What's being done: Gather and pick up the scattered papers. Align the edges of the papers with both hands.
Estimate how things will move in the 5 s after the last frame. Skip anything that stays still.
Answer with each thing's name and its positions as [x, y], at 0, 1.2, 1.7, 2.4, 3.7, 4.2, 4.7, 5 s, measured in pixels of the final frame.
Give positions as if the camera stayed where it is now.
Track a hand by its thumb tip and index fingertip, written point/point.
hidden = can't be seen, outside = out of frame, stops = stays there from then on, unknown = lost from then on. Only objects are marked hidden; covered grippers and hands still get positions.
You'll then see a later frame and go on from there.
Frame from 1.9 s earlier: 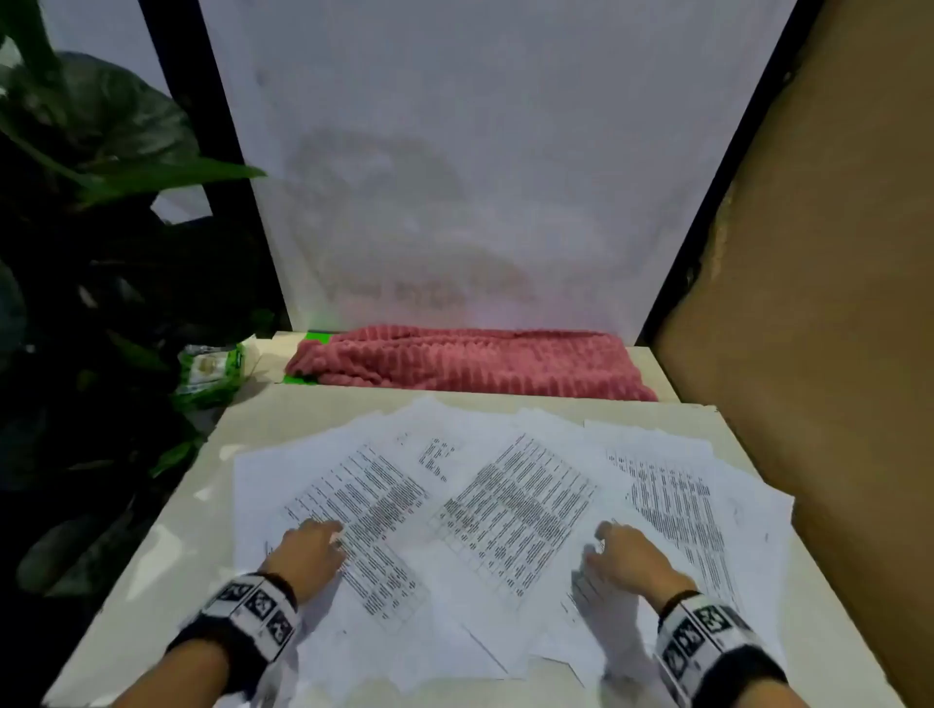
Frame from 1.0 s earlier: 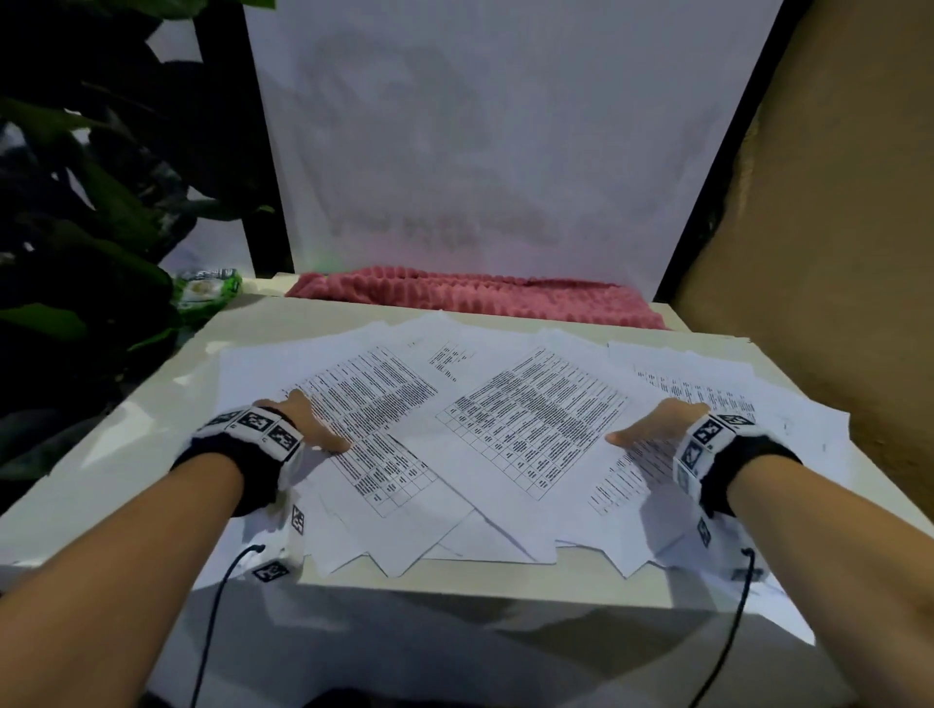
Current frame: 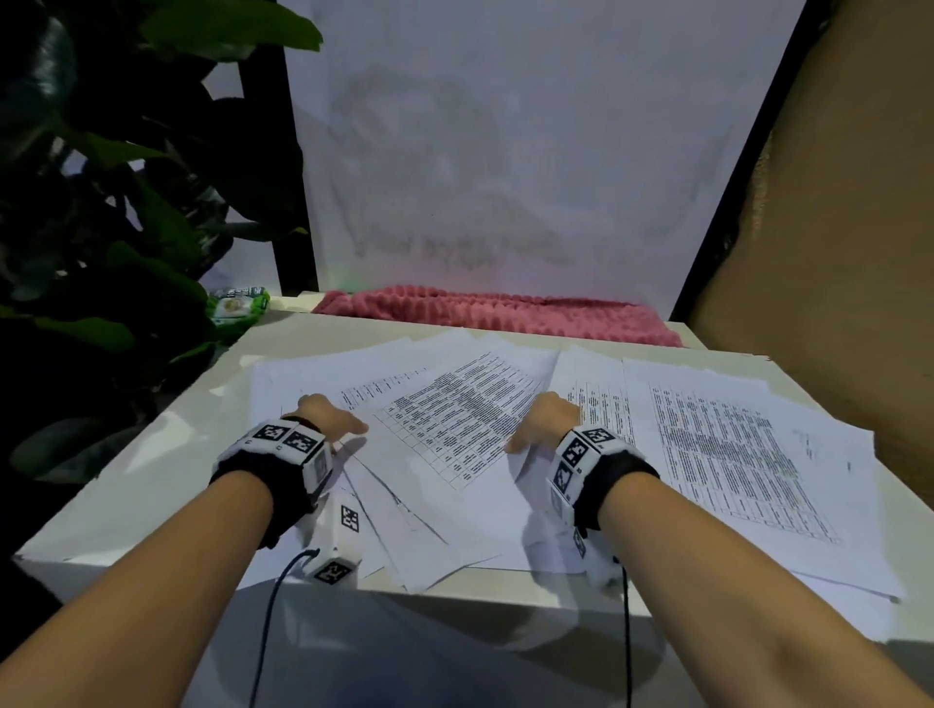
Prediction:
stack of printed white papers: [461, 416] [469, 388] [508, 270] [500, 279] [478, 257] [468, 311] [492, 328] [513, 338]
left hand: [364, 428]/[327, 426] [372, 415]/[372, 411] [384, 323]/[379, 323] [422, 295]/[396, 309] [430, 207]/[410, 202] [424, 285]/[358, 273] [439, 330]/[446, 325] [456, 325]/[468, 333]
right hand: [499, 441]/[532, 428] [517, 431]/[538, 435] [543, 328]/[567, 331] [542, 310]/[553, 299] [529, 250]/[532, 241] [519, 323]/[521, 316] [702, 442]/[735, 445] [718, 478]/[796, 489]

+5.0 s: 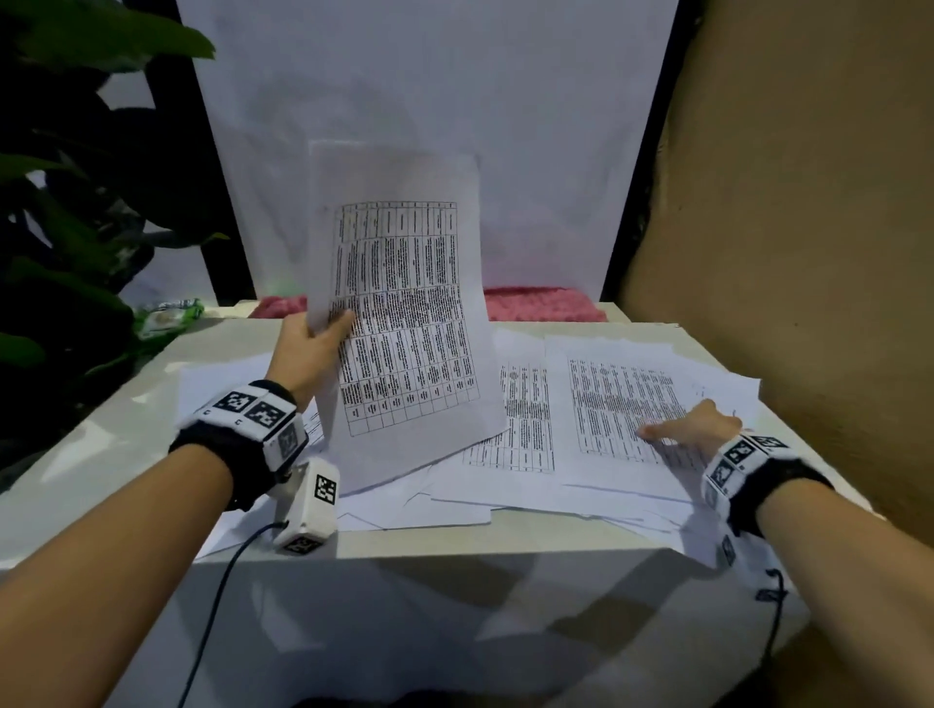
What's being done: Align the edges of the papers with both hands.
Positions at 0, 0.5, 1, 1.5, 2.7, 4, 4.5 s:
stack of printed white papers: [404, 314] [388, 311] [292, 284] [303, 311] [402, 313] [371, 315] [372, 322]
left hand: [352, 307]/[361, 313] [337, 308]/[353, 308] [232, 289]/[242, 311] [243, 306]/[257, 319] [342, 277]/[322, 261] [312, 321]/[304, 331] [311, 326]/[302, 334]
right hand: [619, 430]/[691, 434] [614, 427]/[637, 427] [522, 411]/[557, 406] [599, 377]/[610, 371] [443, 290]/[456, 276] [672, 435]/[696, 432] [725, 360]/[737, 345]

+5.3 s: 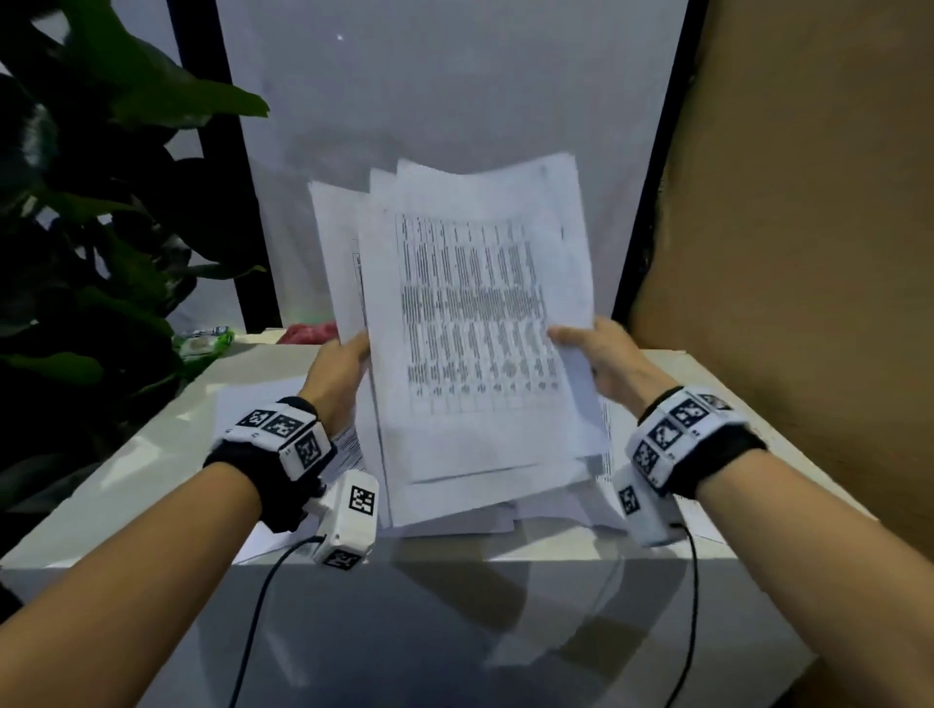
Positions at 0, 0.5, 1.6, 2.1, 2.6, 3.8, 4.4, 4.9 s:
stack of printed white papers: [467, 328] [449, 269] [458, 334] [485, 402] [487, 398] [508, 397] [533, 397] [546, 396]
left hand: [378, 320]/[387, 316] [384, 291]/[383, 278] [327, 433]/[304, 426] [303, 482]/[252, 475] [279, 437]/[243, 449] [339, 430]/[294, 441] [218, 371]/[197, 387] [172, 310]/[135, 310]
right hand: [547, 338]/[550, 327] [506, 301]/[527, 309] [496, 362]/[509, 355] [512, 378]/[518, 369] [519, 396]/[532, 389] [545, 393]/[547, 382] [580, 398]/[583, 390] [592, 394]/[592, 389]

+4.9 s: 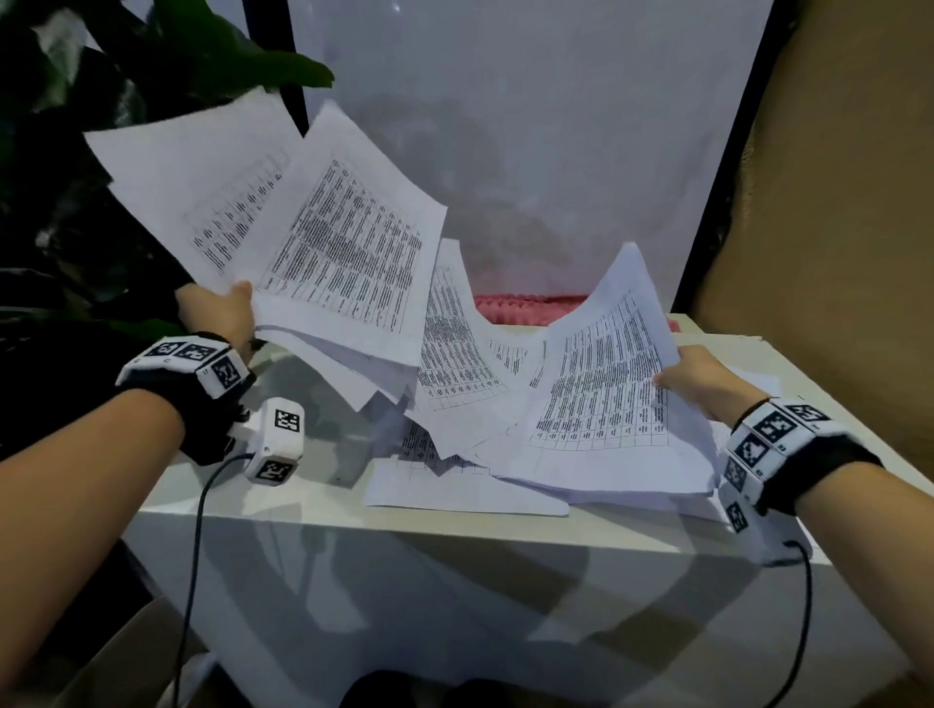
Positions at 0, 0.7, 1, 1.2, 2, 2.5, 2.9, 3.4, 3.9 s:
stack of printed white papers: [606, 380] [582, 321] [515, 304] [531, 299] [506, 231] [497, 253] [493, 274] [498, 262] [492, 285]
left hand: [243, 280]/[210, 280] [363, 295]/[344, 295] [416, 320]/[430, 330] [449, 336]/[448, 329] [427, 303]/[407, 323] [413, 309]/[398, 316] [405, 319]/[401, 331] [410, 334]/[400, 307] [426, 301]/[417, 293]
right hand: [658, 380]/[657, 374] [611, 325]/[604, 311] [602, 310]/[584, 299] [594, 303]/[594, 309] [579, 299]/[585, 281] [570, 324]/[580, 300] [569, 305]/[593, 294] [575, 214]/[588, 226] [523, 282]/[559, 279]

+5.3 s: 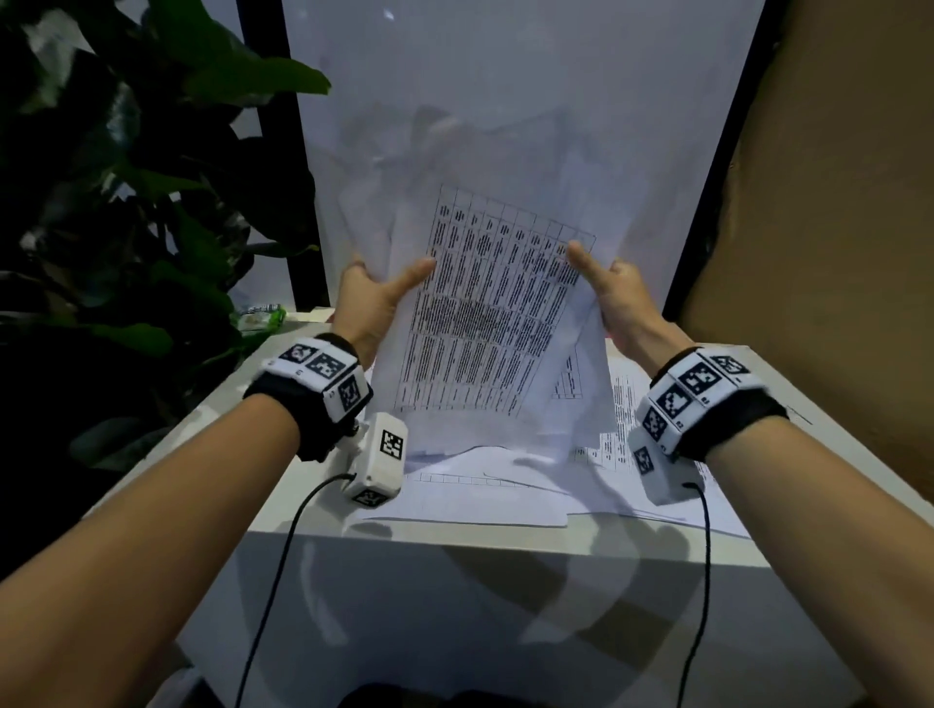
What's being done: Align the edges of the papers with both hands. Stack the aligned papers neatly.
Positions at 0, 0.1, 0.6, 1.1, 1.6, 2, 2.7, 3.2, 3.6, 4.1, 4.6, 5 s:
stack of printed white papers: [482, 307] [485, 309] [501, 293] [500, 309] [496, 315] [492, 319] [501, 304] [499, 313] [508, 324] [505, 322] [503, 326] [490, 328]
left hand: [442, 258]/[408, 252] [446, 280]/[418, 259] [468, 247]/[417, 252] [472, 219]/[434, 212] [406, 135]/[416, 186] [413, 133]/[421, 183] [459, 205]/[458, 193] [458, 249]/[420, 252] [435, 207]/[438, 211] [419, 151]/[434, 190] [462, 320]/[455, 318] [444, 334]/[441, 325]
right hand: [567, 235]/[580, 277] [568, 212]/[590, 249] [550, 287]/[563, 295] [575, 195]/[594, 238] [597, 138]/[586, 185] [569, 129]/[560, 190] [548, 190]/[557, 195] [538, 253]/[546, 264] [555, 235]/[564, 239] [581, 163]/[594, 191] [541, 356]/[576, 358] [531, 349]/[546, 362]

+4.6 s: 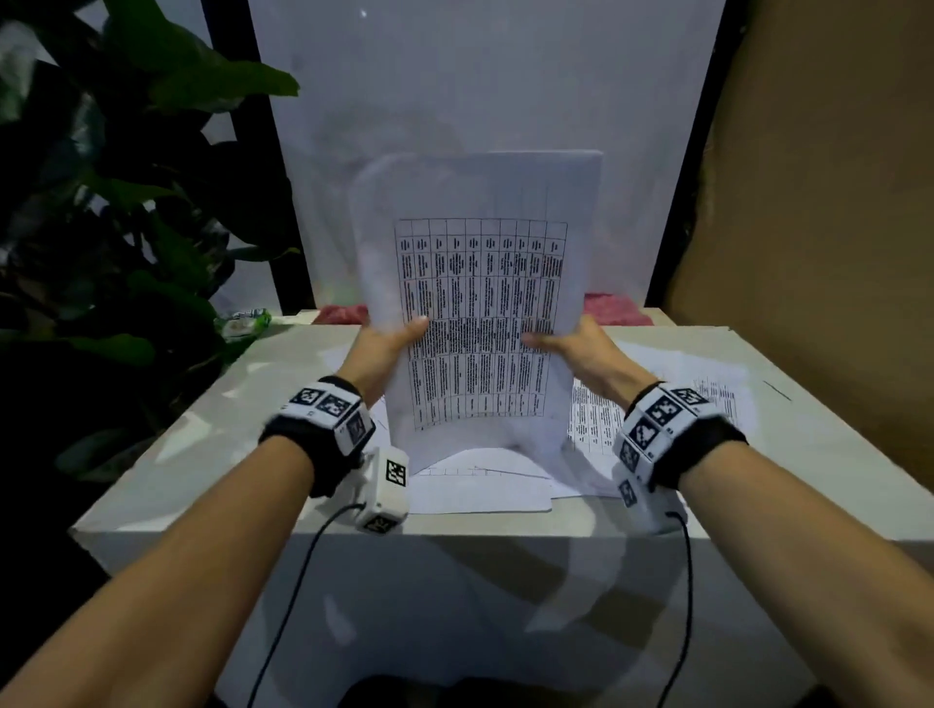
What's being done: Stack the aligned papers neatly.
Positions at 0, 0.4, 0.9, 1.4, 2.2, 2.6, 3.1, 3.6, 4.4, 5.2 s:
stack of printed white papers: [479, 317] [466, 320] [446, 325] [436, 328] [431, 333] [425, 337] [434, 349] [463, 332] [475, 309] [435, 325]
left hand: [437, 313]/[432, 311] [420, 327]/[418, 319] [401, 322]/[387, 333] [389, 330]/[372, 336] [384, 334]/[366, 341] [376, 339]/[358, 340] [391, 346]/[391, 341] [395, 319]/[401, 319] [432, 298]/[422, 298] [385, 342]/[380, 356]
right hand: [518, 345]/[552, 345] [507, 339]/[522, 351] [663, 422]/[712, 423] [673, 438]/[715, 440] [668, 420]/[696, 414] [707, 400]/[733, 398] [632, 275]/[641, 266] [514, 351]/[530, 324] [511, 300]/[529, 284] [562, 338]/[581, 339]

